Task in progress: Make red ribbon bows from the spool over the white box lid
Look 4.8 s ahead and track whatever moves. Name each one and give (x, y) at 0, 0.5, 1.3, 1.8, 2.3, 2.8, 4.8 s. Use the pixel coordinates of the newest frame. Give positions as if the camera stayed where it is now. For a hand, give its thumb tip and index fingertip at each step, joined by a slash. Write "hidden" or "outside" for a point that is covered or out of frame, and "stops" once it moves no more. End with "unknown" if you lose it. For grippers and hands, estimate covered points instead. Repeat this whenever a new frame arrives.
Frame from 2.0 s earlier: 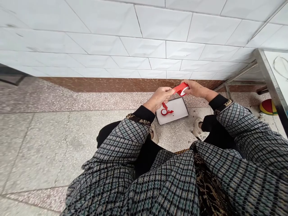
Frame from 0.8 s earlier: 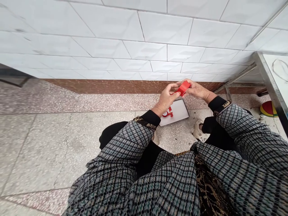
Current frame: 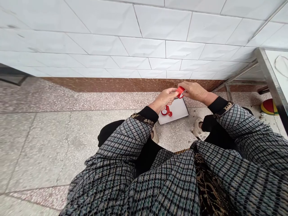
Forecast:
large red ribbon spool: (180, 92) (184, 86) (182, 83) (184, 81) (185, 81) (184, 82) (185, 76)
left hand: (180, 92)/(178, 92) (179, 92)/(177, 95) (182, 91)/(175, 93) (180, 86)/(175, 91) (182, 88)/(179, 93) (181, 88)/(177, 91) (182, 79)/(178, 87)
right hand: (183, 92)/(177, 88) (186, 88)/(181, 83) (180, 86)/(178, 82) (182, 83)/(180, 79) (182, 83)/(180, 79) (182, 84)/(181, 81) (181, 77)/(178, 70)

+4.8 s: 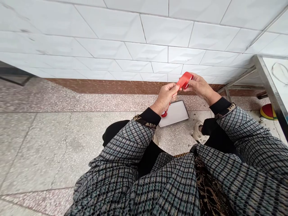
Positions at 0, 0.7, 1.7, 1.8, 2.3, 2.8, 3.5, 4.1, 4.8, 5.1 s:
large red ribbon spool: (186, 80) (200, 46) (255, 68) (258, 68) (248, 48) (211, 59) (195, 65) (190, 68) (194, 69) (198, 66)
small red ribbon spool: (164, 114) (173, 135) outside outside (208, 164) (184, 126) (183, 121) (172, 105) (178, 120) (184, 114)
left hand: (183, 83)/(180, 91) (192, 59)/(185, 77) outside/(235, 117) outside/(237, 112) (264, 70)/(219, 81) (216, 66)/(198, 64) (198, 69)/(191, 73) (196, 71)/(186, 73) (194, 72)/(184, 81) (198, 77)/(193, 84)
right hand: (182, 81)/(180, 75) (195, 50)/(191, 32) (251, 76)/(248, 50) (253, 73)/(251, 52) (232, 57)/(234, 46) (207, 64)/(206, 57) (192, 70)/(191, 65) (190, 71)/(185, 64) (195, 72)/(191, 62) (194, 67)/(192, 65)

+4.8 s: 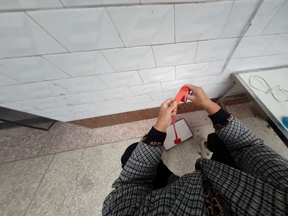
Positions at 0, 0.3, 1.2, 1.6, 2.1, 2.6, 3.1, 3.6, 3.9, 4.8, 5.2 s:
large red ribbon spool: (184, 94) (186, 92) (183, 98) (181, 99) (179, 104) (181, 99) (182, 98) (182, 98) (181, 100) (180, 102) (183, 97)
small red ribbon spool: (177, 141) (182, 135) (175, 139) (181, 138) (175, 130) (175, 143) (184, 133) (175, 131) (174, 139) (176, 132) (175, 137)
left hand: (181, 100)/(177, 106) (186, 102)/(185, 107) (184, 106)/(180, 98) (181, 106)/(179, 100) (181, 109)/(179, 108) (181, 104)/(176, 108) (183, 106)/(182, 109) (183, 106)/(181, 110) (182, 107)/(177, 102) (182, 108)/(178, 102) (183, 109)/(180, 111)
right hand: (185, 96)/(180, 89) (182, 94)/(181, 92) (178, 99)/(179, 99) (176, 101)/(177, 101) (179, 106)/(173, 98) (184, 101)/(176, 93) (181, 100)/(177, 95) (179, 99)/(180, 100) (177, 100)/(177, 100) (181, 101)/(175, 97) (185, 97)/(179, 90)

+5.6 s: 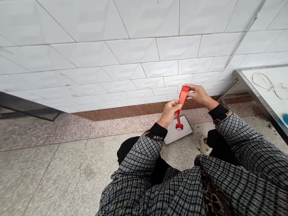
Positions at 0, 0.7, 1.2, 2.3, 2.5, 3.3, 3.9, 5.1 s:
large red ribbon spool: (184, 92) (185, 93) (184, 97) (183, 92) (184, 92) (183, 98) (181, 98) (178, 95)
small red ribbon spool: (179, 127) (176, 129) (177, 126) (177, 120) (179, 122) (177, 122) (177, 131) (176, 125)
left hand: (185, 104)/(181, 106) (186, 104)/(182, 108) (184, 105)/(182, 98) (184, 103)/(181, 105) (184, 104)/(182, 106) (182, 107)/(182, 99) (184, 105)/(181, 99) (178, 95)/(179, 98)
right hand: (184, 94)/(181, 88) (181, 93)/(181, 92) (179, 98)/(178, 98) (180, 95)/(178, 89) (180, 94)/(179, 92) (180, 99)/(179, 99) (180, 100)/(178, 93) (178, 90)/(172, 98)

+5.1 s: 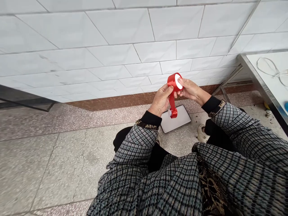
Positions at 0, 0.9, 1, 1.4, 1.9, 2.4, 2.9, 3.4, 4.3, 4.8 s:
large red ribbon spool: (176, 82) (169, 78) (168, 78) (169, 95) (167, 112) (166, 107) (164, 100) (165, 97) (166, 106) (168, 107)
small red ribbon spool: (173, 113) (171, 114) (172, 113) (176, 115) (178, 118) (172, 117) (169, 109) (169, 108) (170, 115) (172, 116)
left hand: (175, 82)/(176, 85) (165, 80)/(167, 80) (165, 81)/(167, 82) (168, 94)/(170, 98) (167, 110)/(168, 114) (168, 106)/(167, 109) (165, 99)/(164, 101) (166, 97)/(165, 99) (168, 105)/(167, 107) (170, 106)/(168, 108)
right hand: (175, 76)/(169, 85) (171, 93)/(171, 95) (171, 99)/(171, 103) (174, 114)/(175, 113) (175, 118)/(178, 117) (172, 115)/(173, 115) (170, 107)/(172, 108) (172, 105)/(169, 105) (172, 111)/(171, 112) (173, 112)/(172, 113)

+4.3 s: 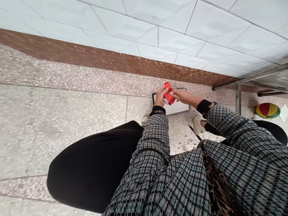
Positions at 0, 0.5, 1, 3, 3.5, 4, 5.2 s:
large red ribbon spool: (168, 87) (169, 89) (171, 93) (170, 96) (168, 96) (166, 97) (215, 75)
small red ribbon spool: (169, 99) (169, 101) (171, 104) (171, 107) (170, 109) (170, 109) (184, 118)
left hand: (171, 87)/(168, 88) (172, 89)/(169, 91) (174, 92)/(171, 93) (172, 99)/(170, 99) unknown
right hand: (174, 96)/(172, 97) (174, 97)/(172, 98) (174, 102)/(173, 101) (171, 102)/(169, 102) (182, 102)/(180, 101) (175, 103)/(174, 103) (211, 79)/(211, 70)

